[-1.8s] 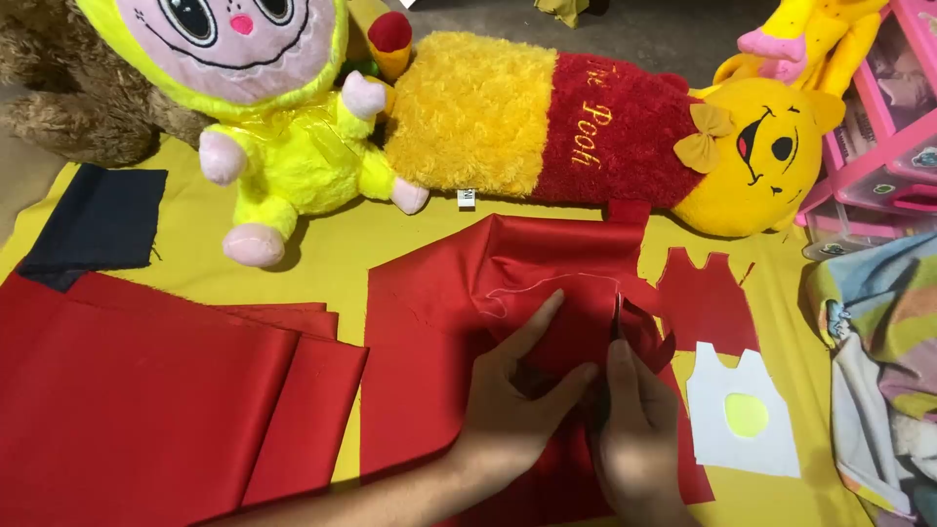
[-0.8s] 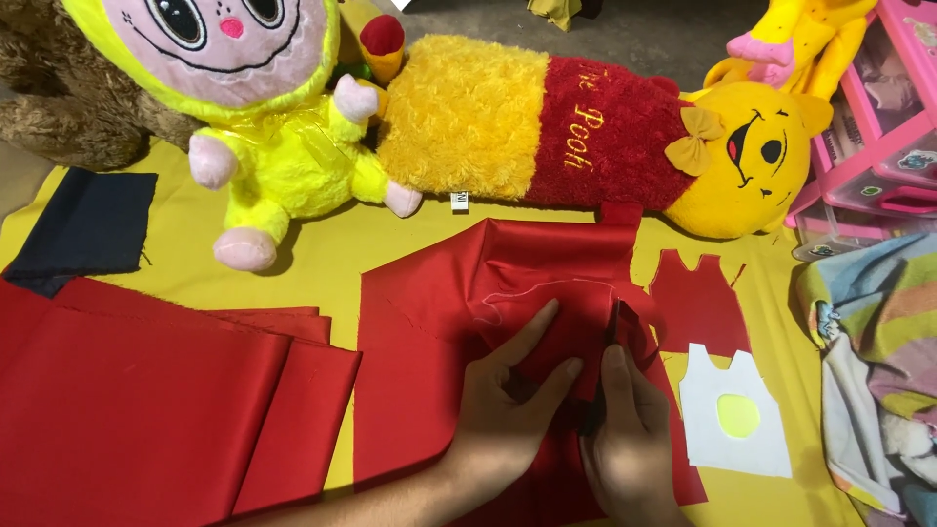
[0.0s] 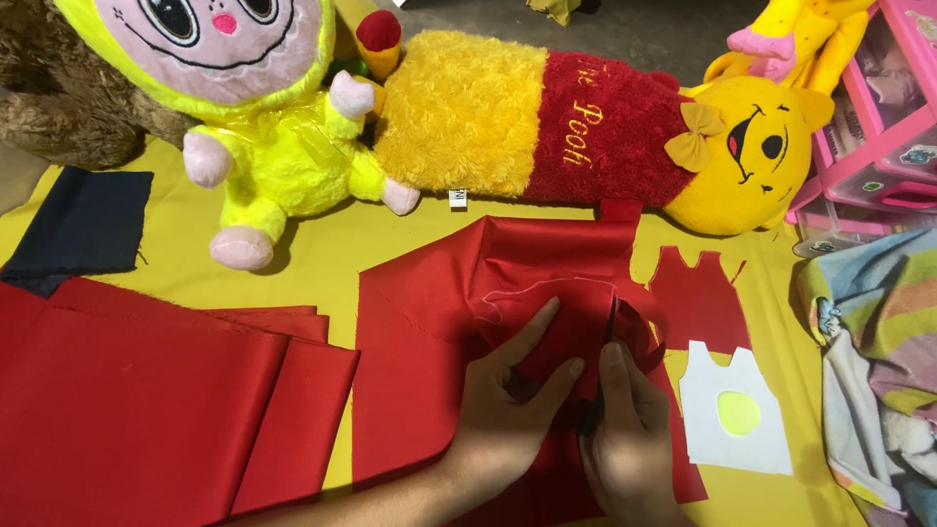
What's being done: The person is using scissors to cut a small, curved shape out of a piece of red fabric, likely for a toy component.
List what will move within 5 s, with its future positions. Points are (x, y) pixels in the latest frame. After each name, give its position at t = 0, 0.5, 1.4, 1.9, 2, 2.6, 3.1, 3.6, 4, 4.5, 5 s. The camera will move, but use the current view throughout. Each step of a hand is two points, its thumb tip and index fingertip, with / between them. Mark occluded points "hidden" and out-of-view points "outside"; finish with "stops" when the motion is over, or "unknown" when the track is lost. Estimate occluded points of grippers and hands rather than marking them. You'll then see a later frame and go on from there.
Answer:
right hand: (609, 350)/(586, 369) (610, 351)/(586, 373) (607, 352)/(591, 381) (609, 352)/(596, 385) (609, 353)/(585, 367) (609, 352)/(600, 384) (609, 354)/(595, 379) (615, 351)/(580, 335) (615, 348)/(596, 372) stops

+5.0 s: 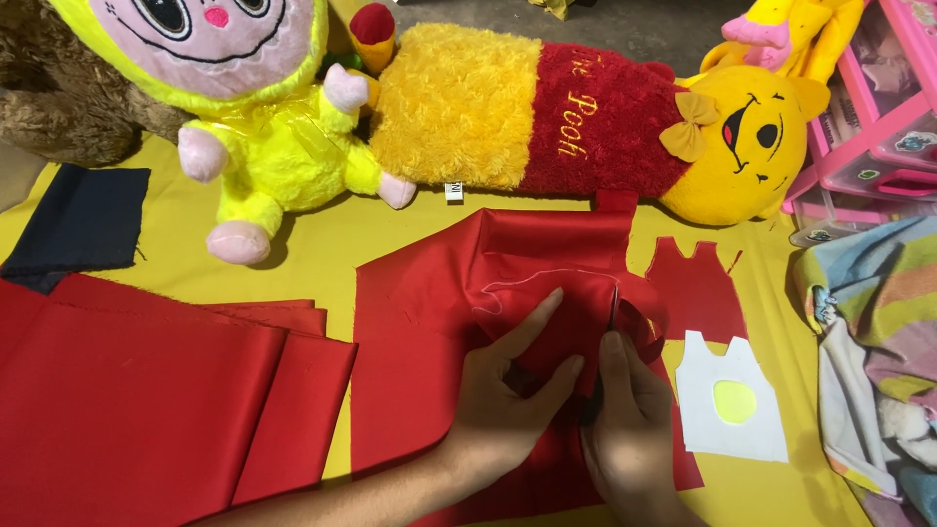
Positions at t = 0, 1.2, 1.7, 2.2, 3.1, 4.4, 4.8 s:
small dark scissors: (611, 329) (623, 325) (626, 323) (630, 322) (573, 336) (535, 382) (539, 379)
red fabric sheet with chalk outline: (537, 357) (545, 364) (547, 366) (549, 369) (505, 358) (506, 340) (501, 338)
left hand: (575, 365)/(561, 289) (583, 377)/(571, 300) (583, 379)/(574, 304) (585, 379)/(578, 305) (448, 315)/(468, 248) (475, 320)/(478, 320) (453, 336)/(420, 240)
right hand: (611, 338)/(591, 360) (623, 333)/(600, 364) (627, 329)/(600, 354) (633, 327)/(610, 363) (587, 329)/(543, 330) (549, 378)/(538, 423) (557, 376)/(541, 425)

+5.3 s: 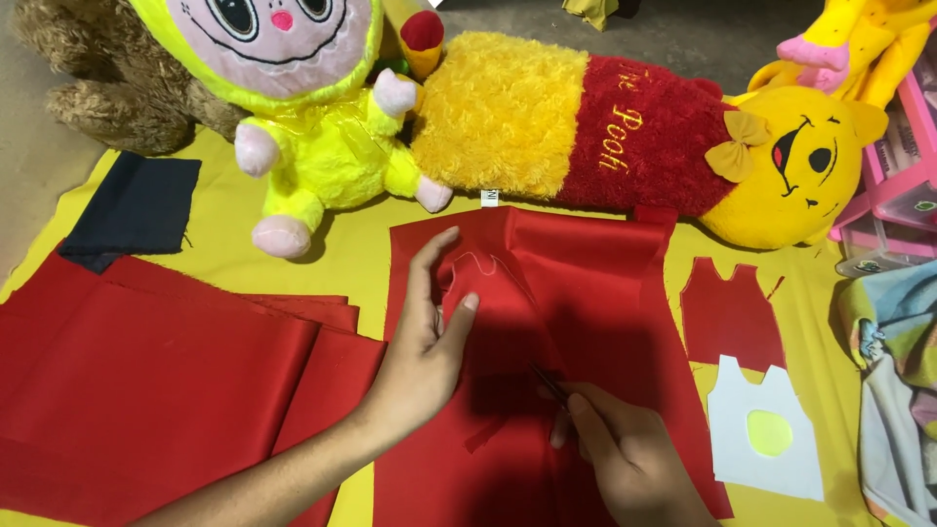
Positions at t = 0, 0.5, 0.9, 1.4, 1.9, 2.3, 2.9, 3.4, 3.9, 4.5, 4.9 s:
small dark scissors: (558, 392) (567, 398) (579, 395) (569, 386) (585, 359) (585, 362) (582, 363) (580, 365) (582, 358) stops
red fabric sheet with chalk outline: (530, 351) (532, 355) (535, 358) (535, 384) (539, 369) stops
left hand: (472, 298)/(457, 233) (497, 329)/(520, 328) (518, 333)/(520, 314) (545, 348)/(527, 336) (556, 321)/(537, 321) (548, 327)/(528, 329) (549, 331)/(527, 333) (550, 329)/(527, 335) (553, 323)/(530, 328) (561, 329)/(537, 331) (553, 333)/(530, 289)
right hand: (578, 397)/(540, 405) (583, 394)/(553, 427) (592, 388)/(549, 394) (583, 374)/(560, 418) (598, 343)/(575, 370) (597, 350)/(565, 375) (592, 353)/(577, 384) (591, 354)/(582, 399) (592, 348)/(582, 388) stops

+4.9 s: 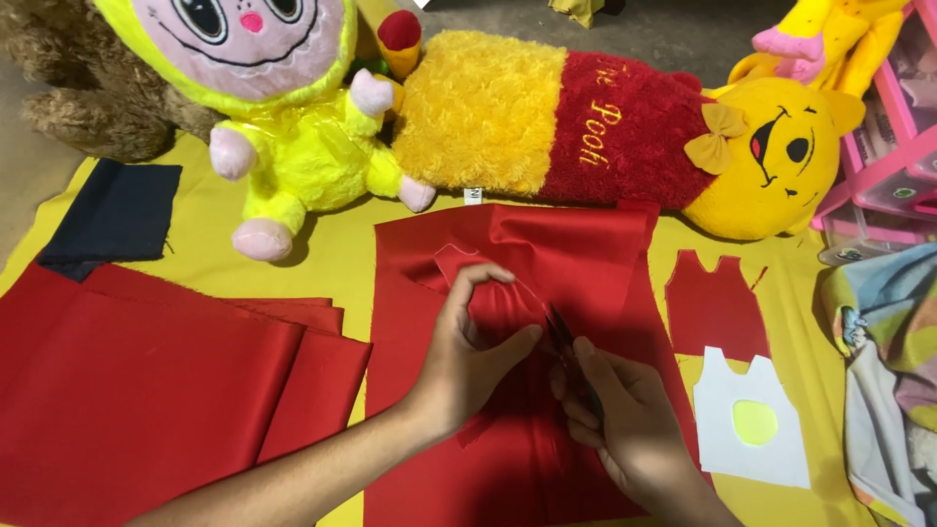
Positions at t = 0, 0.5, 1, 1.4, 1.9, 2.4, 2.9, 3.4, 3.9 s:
small dark scissors: (567, 347) (548, 333) (570, 314) stops
left hand: (536, 328)/(512, 285) (521, 293)/(505, 263) (540, 279)/(502, 242) (549, 311)/(515, 258) (554, 315)/(518, 262) (555, 316)/(519, 260) (551, 315)/(519, 260) (553, 316)/(521, 259) (548, 308)/(516, 257)
right hand: (581, 342)/(565, 383) (555, 335)/(550, 366) (578, 310)/(569, 352) (583, 323)/(576, 366) stops

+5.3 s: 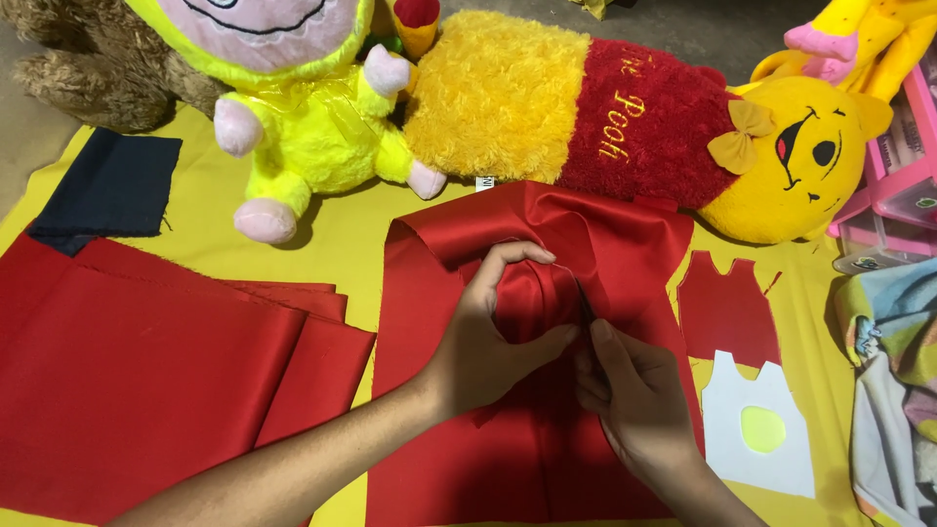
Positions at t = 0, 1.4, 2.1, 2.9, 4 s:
small dark scissors: (589, 318) (592, 313) (661, 304) (586, 367) (591, 335)
red fabric sheet with chalk outline: (540, 375) (532, 357) (543, 366) stops
left hand: (568, 325)/(550, 261) (531, 280)/(493, 243) (566, 312)/(523, 275) (552, 305)/(541, 299) (560, 305)/(557, 296)
right hand: (598, 325)/(601, 372) (609, 321)/(562, 321) (618, 303)/(606, 320) (598, 354)/(569, 379) (608, 326)/(610, 387)

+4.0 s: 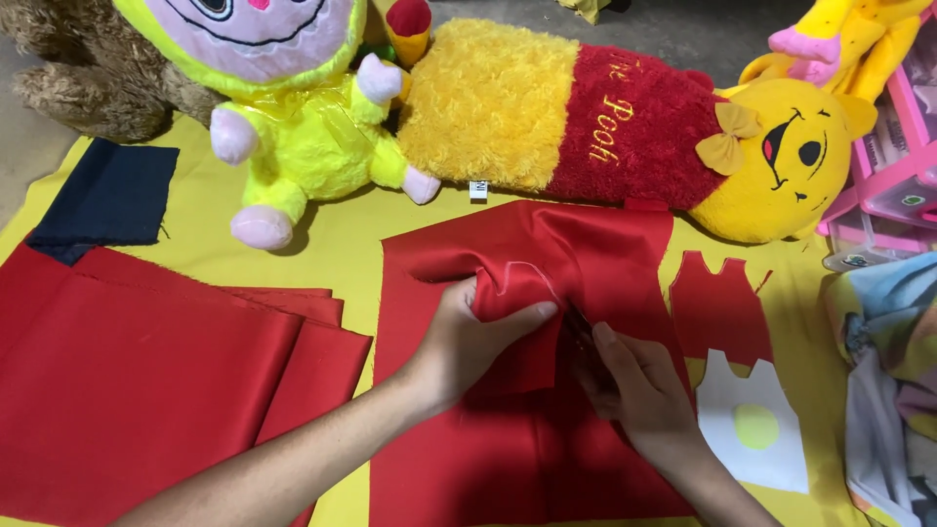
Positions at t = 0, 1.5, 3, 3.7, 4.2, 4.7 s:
small dark scissors: (583, 335) (577, 322) stops
left hand: (551, 305)/(548, 297) (553, 307)/(549, 306) (545, 297)/(541, 316) (544, 297)/(537, 322) (550, 303)/(509, 339) (544, 296)/(528, 323)
right hand: (599, 326)/(602, 386) (589, 324)/(611, 375) (588, 325)/(594, 374) (583, 325)/(582, 372) (585, 326)/(590, 374) (589, 325)/(602, 378)

